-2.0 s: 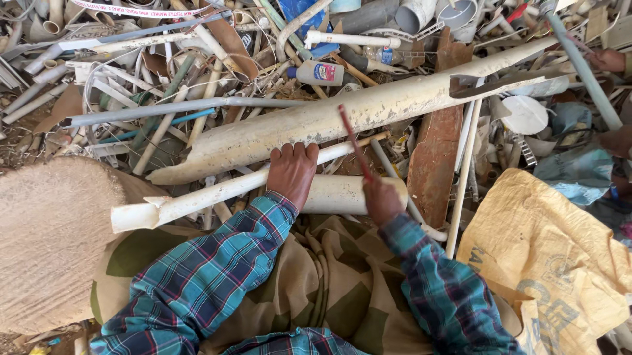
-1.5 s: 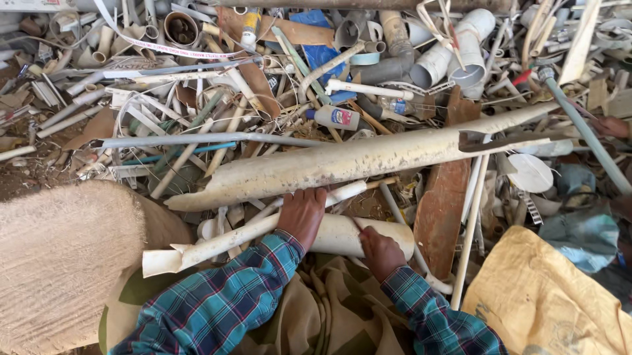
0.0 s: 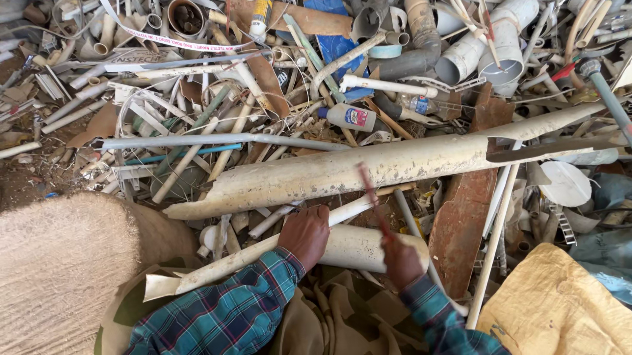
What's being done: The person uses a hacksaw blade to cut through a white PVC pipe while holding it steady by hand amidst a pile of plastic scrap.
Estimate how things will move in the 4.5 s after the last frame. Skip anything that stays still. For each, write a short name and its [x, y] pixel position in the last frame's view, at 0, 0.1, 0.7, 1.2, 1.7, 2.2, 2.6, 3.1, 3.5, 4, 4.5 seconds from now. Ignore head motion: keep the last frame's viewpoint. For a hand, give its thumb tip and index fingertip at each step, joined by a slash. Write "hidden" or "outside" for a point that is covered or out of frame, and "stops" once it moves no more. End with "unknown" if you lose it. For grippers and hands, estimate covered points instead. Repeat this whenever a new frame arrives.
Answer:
red hacksaw blade: [375, 203] [368, 203] [374, 205] [368, 205] [357, 213] [390, 199] [386, 197] [365, 204] [385, 194] [357, 203] [369, 200]
left hand: [328, 229]/[320, 221] [329, 231]/[319, 221] [332, 230]/[320, 223] [332, 229]/[319, 221] [332, 224]/[319, 220] [325, 219]/[323, 208] [328, 219]/[324, 215] [336, 221]/[323, 215] [339, 226]/[326, 212] [339, 231]/[329, 215] [339, 233]/[327, 220]
right hand: [382, 243]/[384, 248] [377, 248]/[377, 248] [380, 250]/[379, 248] [381, 248]/[381, 249] [373, 251]/[373, 253] [382, 242]/[380, 244] [384, 239]/[385, 233] [376, 244]/[376, 234] [382, 239]/[380, 245] [369, 238]/[368, 240] [369, 246]/[369, 243]

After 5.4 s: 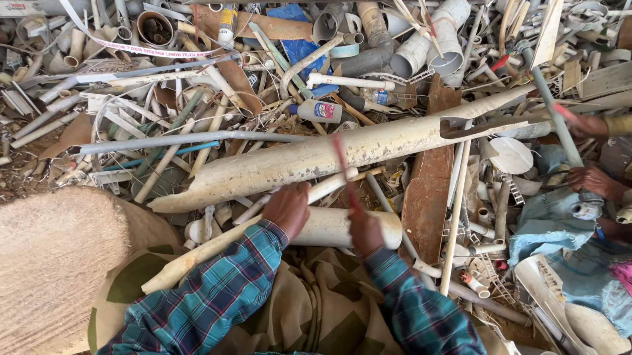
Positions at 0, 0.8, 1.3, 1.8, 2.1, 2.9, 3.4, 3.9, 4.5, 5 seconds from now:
narrow white PVC pipe with broken end: [253, 226] [263, 227] [277, 224] [294, 193] [290, 194] [292, 192] [286, 191] [285, 185] stops
red hacksaw blade: [346, 175] [374, 170] [404, 172] [346, 174] [329, 183] [328, 181] [366, 161] [362, 169] [342, 172] [382, 166]
left hand: [305, 197]/[303, 192] [311, 206]/[310, 203] [321, 215]/[318, 206] [309, 197]/[293, 189] [307, 197]/[292, 191] [307, 196]/[293, 189] [308, 198]/[292, 190] [302, 190]/[292, 180] [289, 175]/[290, 169] [296, 181]/[291, 179]
right hand: [349, 215]/[350, 217] [366, 202]/[375, 184] [384, 194]/[381, 194] [360, 211]/[359, 207] [365, 209]/[364, 205] [351, 218]/[350, 210] [372, 203]/[373, 198] [364, 204]/[365, 205] [355, 209]/[356, 204] [375, 198]/[374, 199]

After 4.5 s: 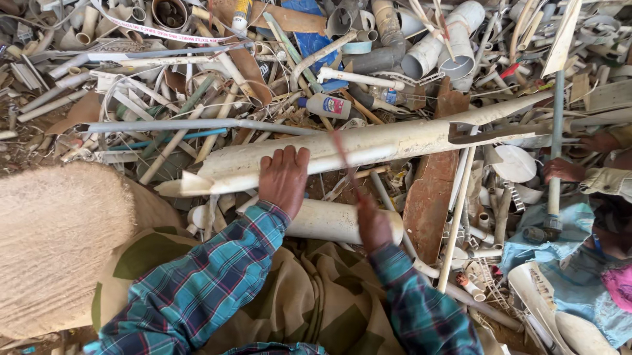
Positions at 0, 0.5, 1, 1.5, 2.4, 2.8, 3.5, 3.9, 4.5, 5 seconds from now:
narrow white PVC pipe with broken end: [291, 170] [291, 172] [290, 180] [288, 182] [282, 189] [281, 189] [277, 191] [281, 181] [278, 176] [282, 184]
red hacksaw blade: [349, 168] [389, 164] [330, 173] [374, 159] [323, 180] [321, 179] [319, 179] [331, 172] [325, 176] [346, 166]
left hand: [298, 165]/[300, 159] [305, 173]/[299, 169] [303, 183]/[304, 175] [302, 184]/[301, 179] [299, 191]/[298, 185] [300, 187]/[297, 188] [296, 192]/[295, 192] [298, 182]/[297, 175] stops
right hand: [360, 205]/[361, 200] [379, 195]/[379, 196] [351, 211]/[354, 209] [378, 203]/[379, 199] [343, 222]/[340, 213] [337, 220]/[337, 216] [335, 220]/[334, 218] [341, 212]/[342, 209] [336, 218]/[335, 210] [352, 205]/[353, 198]

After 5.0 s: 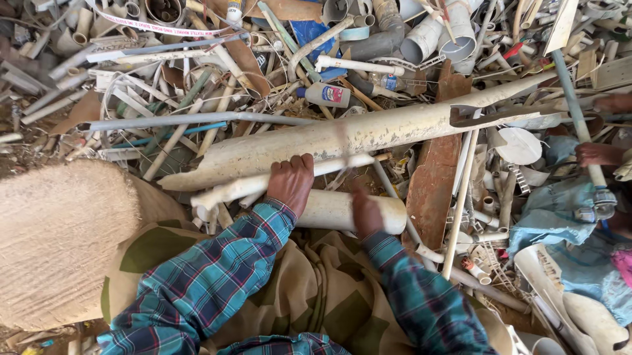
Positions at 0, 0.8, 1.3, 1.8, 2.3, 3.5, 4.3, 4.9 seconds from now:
narrow white PVC pipe with broken end: [283, 178] [284, 182] [287, 183] [283, 184] [280, 196] [285, 203] stops
red hacksaw blade: [347, 158] [371, 158] [325, 168] [369, 160] [321, 197] [340, 190] [315, 188] [337, 188]
left hand: [301, 172]/[299, 164] [302, 181]/[303, 172] [301, 182]/[303, 172] [301, 185]/[301, 178] [298, 198]/[297, 192] [300, 201]/[297, 201] [308, 201]/[311, 189] [308, 199]/[310, 191]
right hand: [355, 196]/[355, 190] [367, 191]/[370, 191] [341, 208]/[344, 207] [366, 197]/[369, 190] [333, 233]/[338, 227] [347, 230]/[350, 221] [334, 223]/[337, 221] [343, 223]/[347, 220]

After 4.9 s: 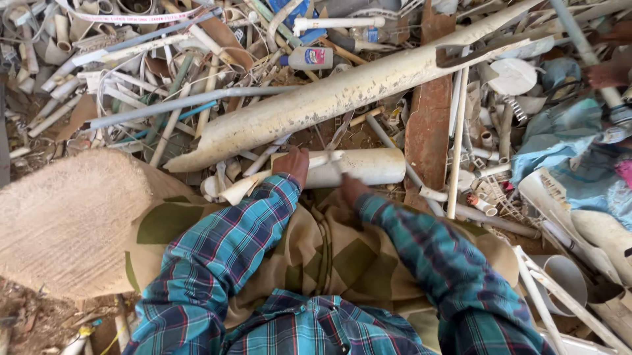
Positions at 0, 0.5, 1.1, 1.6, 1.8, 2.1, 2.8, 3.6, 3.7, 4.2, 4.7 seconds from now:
red hacksaw blade: [329, 152] [316, 158] [325, 155] [324, 153] [332, 155] [334, 153] [335, 153] [322, 159] [299, 159] [329, 148] [318, 162]
left hand: [300, 164]/[301, 156] [299, 164]/[300, 155] [296, 165]/[296, 161] [293, 174]/[293, 171] [293, 174]/[292, 170] [291, 171]/[292, 170] [291, 176]/[290, 173] [292, 171]/[291, 172] [292, 171]/[291, 171] [294, 167]/[293, 168] [294, 166]/[293, 159]
right hand: [339, 184]/[343, 181] [334, 179]/[336, 180] [335, 181]/[337, 180] [335, 183]/[335, 180] [337, 183]/[341, 181] [339, 185]/[343, 178] [338, 188]/[342, 178] [330, 188]/[333, 183] [323, 190]/[325, 186] [340, 177]/[343, 176] [326, 181]/[330, 180]

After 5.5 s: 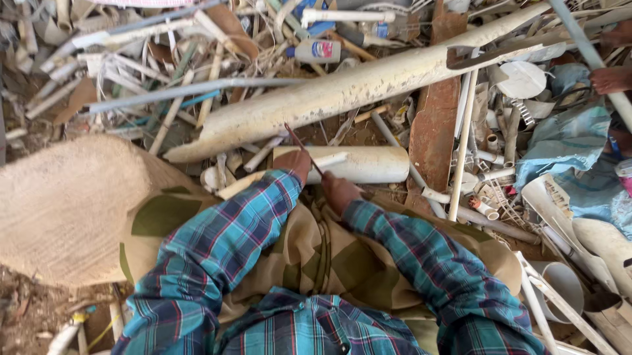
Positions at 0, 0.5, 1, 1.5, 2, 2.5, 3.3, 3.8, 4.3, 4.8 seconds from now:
red hacksaw blade: [305, 151] [311, 141] [329, 151] [314, 161] [335, 155] [308, 160] [335, 156] [326, 153] [313, 156] [340, 154]
right hand: [329, 182]/[333, 180] [327, 170]/[331, 169] [337, 178]/[342, 177] [330, 182]/[331, 179] [343, 181]/[346, 180] [330, 187]/[333, 185] [342, 182]/[348, 175] [338, 179]/[339, 179] [332, 181]/[333, 178] [344, 178]/[346, 179]

